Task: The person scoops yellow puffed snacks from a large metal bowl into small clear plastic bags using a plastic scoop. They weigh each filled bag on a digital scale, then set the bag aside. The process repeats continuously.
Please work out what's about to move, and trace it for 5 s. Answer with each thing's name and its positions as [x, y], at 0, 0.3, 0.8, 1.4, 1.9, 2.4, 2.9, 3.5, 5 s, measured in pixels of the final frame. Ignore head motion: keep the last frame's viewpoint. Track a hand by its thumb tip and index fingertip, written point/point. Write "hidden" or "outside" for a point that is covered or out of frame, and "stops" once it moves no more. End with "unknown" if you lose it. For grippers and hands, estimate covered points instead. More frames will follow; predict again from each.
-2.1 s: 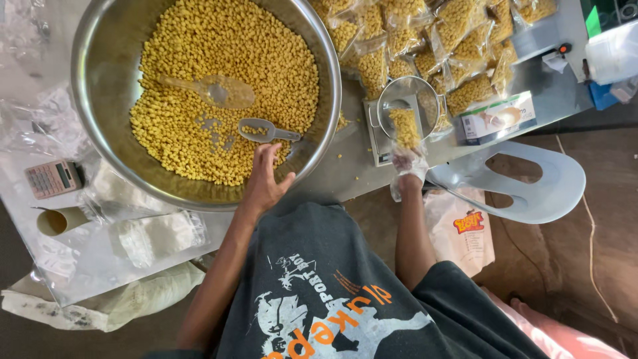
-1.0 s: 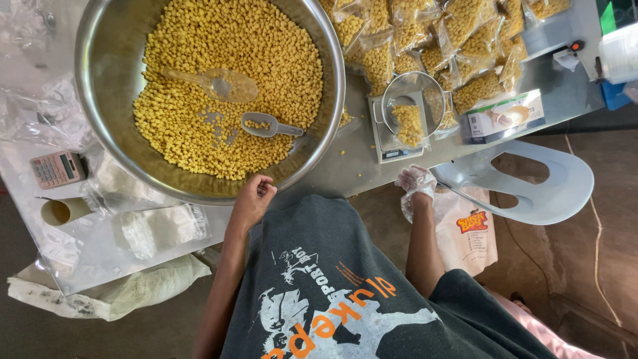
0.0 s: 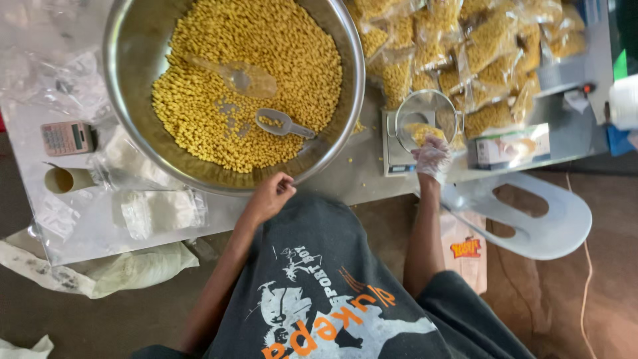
small clear plastic snack bag: [427, 136] [341, 114] [231, 146] [213, 157] [250, 161] [233, 168] [242, 188] [270, 216] hidden
left hand: [295, 190]/[292, 183] [282, 148]/[294, 146] [212, 154]/[208, 142] [184, 168]/[185, 158] [235, 166]/[251, 162] [241, 182]/[223, 158] [245, 216]/[225, 205] [247, 233]/[209, 235] [196, 216]/[181, 220]
right hand: [426, 136]/[426, 130] [378, 151]/[374, 134] [274, 170]/[272, 146] [248, 161]/[252, 149] [248, 159]/[238, 143] [244, 157]/[238, 152] [256, 206]/[249, 199] [285, 204]/[290, 196] [364, 108]/[364, 109]

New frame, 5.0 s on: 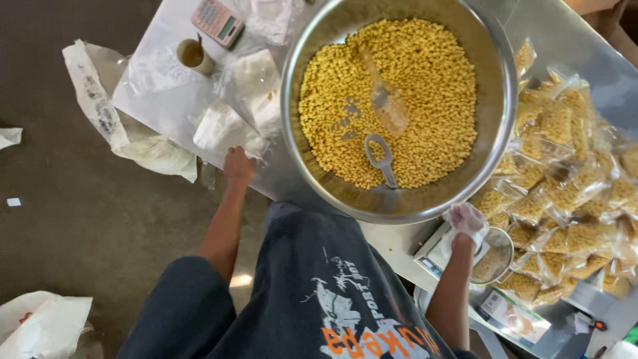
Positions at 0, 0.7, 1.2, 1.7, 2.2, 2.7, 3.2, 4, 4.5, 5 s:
small grey plastic scoop: [381, 158] [381, 158] [381, 158] [381, 158] [381, 158] [381, 158] [381, 158] [381, 158] [376, 158] [414, 142]
small clear plastic snack bag: hidden hidden hidden hidden [304, 172] [354, 175] [360, 162] [362, 133] [318, 143] [298, 142]
left hand: [256, 159]/[241, 151] [233, 143]/[223, 137] [255, 151]/[237, 136] [252, 145]/[244, 137] [295, 181]/[297, 180] [349, 200]/[342, 199] [364, 181]/[353, 189] [389, 176]/[384, 137] [315, 124]/[315, 125] [295, 122]/[294, 123]
right hand: [464, 200]/[462, 199] [449, 214]/[448, 214] [413, 200]/[412, 198] [410, 204]/[408, 202] [336, 191]/[335, 185] [356, 198]/[351, 202] [382, 190]/[386, 185] [353, 199]/[364, 165] [385, 187]/[382, 176] [426, 160]/[434, 144]

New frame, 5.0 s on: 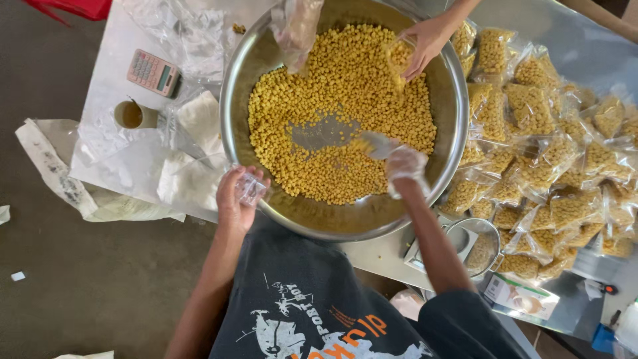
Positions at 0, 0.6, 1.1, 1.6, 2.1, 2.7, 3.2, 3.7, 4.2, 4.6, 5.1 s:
small grey plastic scoop: [381, 147] [331, 169] [303, 157] [347, 175] [332, 170] [384, 165] [312, 156] [360, 178] [363, 181] [346, 176] [341, 151]
small clear plastic snack bag: [249, 187] [244, 191] [245, 176] [301, 159] [310, 164] [287, 155] [240, 147] [300, 158] [314, 167] [312, 171] [344, 184]
left hand: [241, 169]/[242, 169] [232, 172]/[231, 169] [230, 160]/[235, 161] [300, 145]/[305, 143] [292, 143]/[310, 147] [273, 141]/[295, 141] [227, 134]/[254, 133] [301, 146]/[306, 148] [296, 151]/[316, 153] [298, 156]/[322, 158] [335, 173]/[354, 175]
right hand: [395, 163]/[400, 146] [337, 174]/[332, 162] [314, 177]/[312, 161] [372, 197]/[370, 184] [338, 190]/[343, 184] [393, 173]/[402, 167] [309, 160]/[309, 155] [376, 201]/[375, 196] [372, 211]/[376, 199] [361, 201]/[356, 191] [358, 206]/[359, 187]

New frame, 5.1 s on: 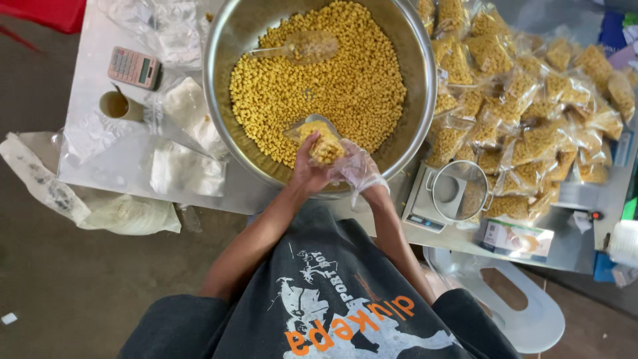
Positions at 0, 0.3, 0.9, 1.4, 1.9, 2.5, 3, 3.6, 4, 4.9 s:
small clear plastic snack bag: [325, 148] [382, 145] [444, 189] [446, 188] [446, 188] [446, 188] [453, 188] [364, 157] [345, 170] [344, 174]
left hand: [314, 135]/[333, 137] [291, 145]/[300, 153] [285, 159]/[288, 162] [284, 162]/[285, 167] [280, 163]/[278, 172] [281, 163]/[279, 171] [299, 166]/[296, 173] [376, 180]/[378, 138] [362, 190]/[367, 150] [359, 204]/[363, 164]
right hand: [340, 161]/[339, 146] [409, 164]/[408, 163] [449, 212]/[448, 208] [444, 224]/[437, 218] [449, 220]/[444, 217] [446, 214]/[446, 210] [454, 193]/[451, 192] [415, 167]/[415, 149] [372, 199]/[352, 170] [374, 177]/[380, 172]

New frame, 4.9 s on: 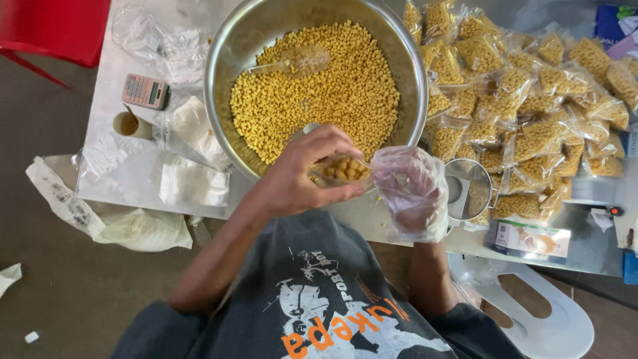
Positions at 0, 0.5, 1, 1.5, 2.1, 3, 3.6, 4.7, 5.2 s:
small clear plastic snack bag: [344, 171] [356, 186] [351, 190] [353, 187] [358, 186] [360, 194] [363, 192] [379, 192] [370, 238]
left hand: [357, 195]/[360, 158] [352, 190]/[357, 178] [353, 195]/[352, 183] [353, 202]/[349, 189] [351, 197]/[354, 181] [355, 202]/[359, 185] [355, 197]/[361, 186] [382, 202]/[376, 190] [358, 255]/[338, 241]
right hand: [372, 172]/[377, 166] [357, 183]/[370, 177] [360, 194]/[365, 182] [360, 194]/[367, 186] [371, 190]/[378, 179] [366, 194]/[379, 188] [373, 194]/[380, 186] [388, 190]/[394, 180] [371, 253]/[392, 241]

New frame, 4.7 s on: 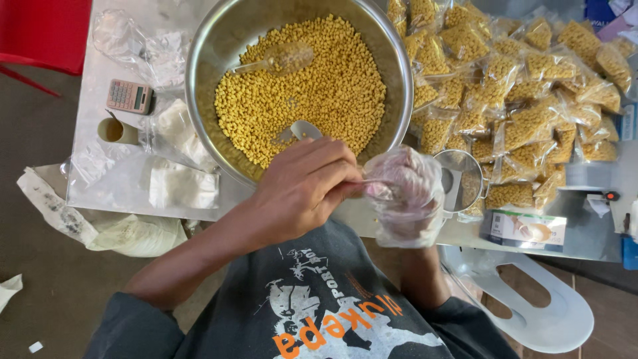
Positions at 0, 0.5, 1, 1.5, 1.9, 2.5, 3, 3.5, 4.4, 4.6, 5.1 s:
small clear plastic snack bag: [361, 185] [351, 232] [337, 205] [344, 208] [352, 210] [455, 72] hidden hidden hidden hidden hidden
left hand: [362, 195]/[355, 183] [338, 249]/[317, 236] [332, 222]/[321, 198] [322, 215]/[312, 201] [331, 196]/[308, 190] [272, 164]/[262, 161] [190, 196]/[177, 197] [184, 206]/[177, 211] [188, 201]/[183, 208] [199, 197]/[196, 205] [217, 200]/[221, 203]
right hand: [369, 182]/[374, 172] [353, 247]/[370, 233] [346, 211]/[356, 201] [357, 217]/[368, 197] [364, 198]/[376, 187] [471, 87]/[470, 97] [408, 165]/[407, 162] [405, 155]/[405, 156] [373, 167]/[373, 170] [381, 164]/[382, 166] [337, 151]/[323, 142]

